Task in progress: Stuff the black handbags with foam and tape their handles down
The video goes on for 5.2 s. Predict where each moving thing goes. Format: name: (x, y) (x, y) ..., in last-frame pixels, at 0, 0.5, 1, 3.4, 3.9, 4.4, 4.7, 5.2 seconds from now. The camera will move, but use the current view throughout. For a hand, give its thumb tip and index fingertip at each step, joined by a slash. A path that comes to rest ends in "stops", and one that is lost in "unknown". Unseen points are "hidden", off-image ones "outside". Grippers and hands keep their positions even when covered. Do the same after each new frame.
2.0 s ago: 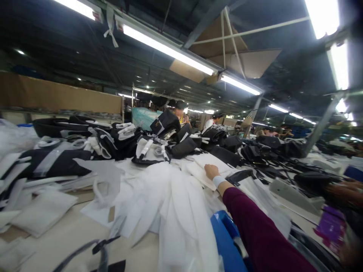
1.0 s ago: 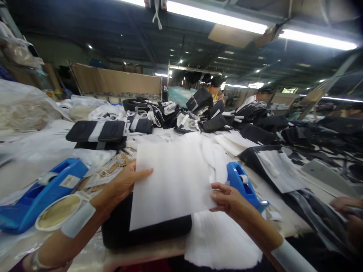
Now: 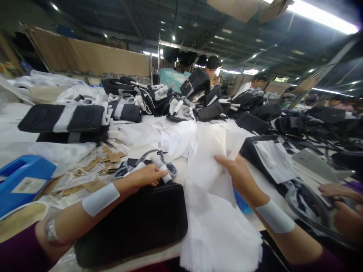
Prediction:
white foam sheet: (212, 157) (202, 162) (198, 168) (187, 189) (186, 180) (183, 173) (183, 169) (178, 170)
black handbag with wrapped handles: (136, 219) (137, 217) (141, 217) (143, 219) (145, 217) (145, 219) (143, 223) (142, 221)
left hand: (171, 171)/(164, 178) (166, 168)/(169, 173) (161, 166)/(164, 169) (162, 178)/(164, 172) (159, 180)/(162, 171) (154, 178)/(156, 169) (151, 178)/(154, 169) (146, 175)/(154, 174)
right hand: (215, 157)/(216, 149) (208, 159)/(210, 152) (201, 164)/(201, 158) (174, 187)/(170, 188) (180, 174)/(177, 163) (186, 171)/(182, 156) (167, 198)/(162, 188) (157, 205)/(153, 192)

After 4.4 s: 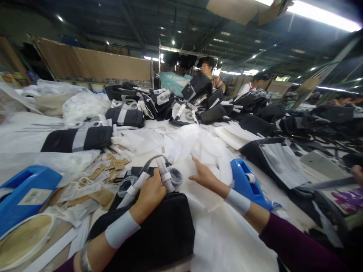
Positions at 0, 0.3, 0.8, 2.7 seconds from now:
white foam sheet: (189, 180) (190, 176) (185, 178) (172, 187)
black handbag with wrapped handles: (150, 227) (150, 231) (147, 231) (134, 231)
left hand: (160, 186)/(161, 176) (157, 186)/(160, 177) (152, 183)/(160, 181) (160, 201)/(153, 205)
right hand: (192, 178)/(188, 162) (175, 209)/(170, 199) (164, 215)/(160, 202) (175, 218)/(158, 213)

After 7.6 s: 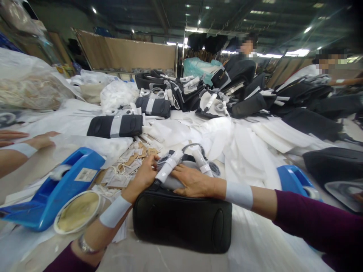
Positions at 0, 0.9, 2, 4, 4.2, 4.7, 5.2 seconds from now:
white foam sheet: (173, 181) (175, 182) (173, 183) (202, 182) (207, 182) (199, 178) (192, 174)
left hand: (162, 173)/(160, 162) (162, 173)/(156, 156) (154, 184)/(152, 172) (198, 184)/(201, 181) (208, 190)/(214, 190) unknown
right hand: (173, 195)/(164, 175) (167, 180)/(167, 178) (171, 189)/(170, 191) (219, 192)/(213, 190) (218, 189)/(213, 184) (216, 184)/(212, 172) (209, 175)/(207, 169)

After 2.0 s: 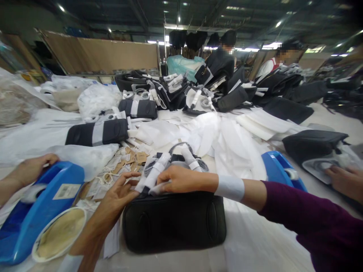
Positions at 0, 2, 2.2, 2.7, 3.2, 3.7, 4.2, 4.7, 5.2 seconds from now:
white foam sheet: (163, 186) (191, 181) (196, 180) (188, 177) (181, 173) (175, 178) stops
left hand: (142, 190)/(140, 177) (186, 183)/(190, 180) (197, 188)/(204, 186) unknown
right hand: (161, 192)/(160, 195) (210, 187)/(205, 186) (208, 184)/(204, 180) (206, 180)/(202, 168) (198, 172)/(196, 166) (196, 174)/(193, 165) (192, 171)/(191, 166) (190, 168)/(192, 158) (188, 175)/(189, 161)

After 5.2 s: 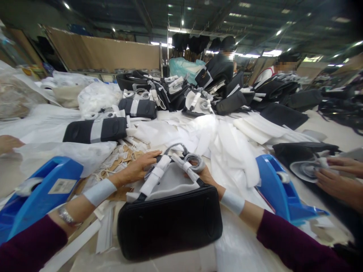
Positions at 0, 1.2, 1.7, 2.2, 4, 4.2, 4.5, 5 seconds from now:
white foam sheet: (170, 179) (173, 168) (173, 171) (174, 171) (179, 164) (175, 178) (174, 171) (170, 174)
black handbag with wrapped handles: (170, 215) (171, 202) (171, 206) (172, 207) (175, 204) (174, 205) (174, 205) (170, 209)
left hand: (155, 171)/(159, 167) (144, 157)/(144, 154) (145, 205)/(144, 184) (146, 200)/(139, 180) unknown
right hand: (184, 175)/(185, 161) (190, 159)/(192, 155) (211, 170)/(207, 169) (200, 185)/(201, 159) (205, 174)/(204, 175) (204, 174)/(204, 179) (205, 175)/(202, 171) (199, 176)/(198, 180)

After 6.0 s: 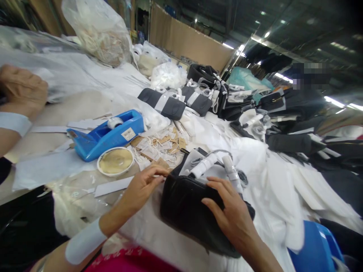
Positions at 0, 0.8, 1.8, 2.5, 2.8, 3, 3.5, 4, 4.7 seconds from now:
white foam sheet: (211, 170) (211, 176) (219, 183) (229, 190) (225, 195) (221, 187) (216, 183) (214, 183) (212, 184)
black handbag with wrapped handles: (201, 208) (205, 208) (208, 215) (217, 223) (213, 227) (211, 221) stops
left hand: (166, 175)/(171, 175) (175, 196)/(178, 197) (184, 195)/(180, 186) (195, 192)/(190, 183) unknown
right hand: (208, 197)/(207, 187) (203, 191)/(209, 207) (221, 208)/(223, 228) (226, 222)/(230, 245) (225, 216)/(235, 243) (214, 214)/(220, 228) (176, 205)/(195, 200) (194, 213)/(201, 204) (199, 220)/(203, 206)

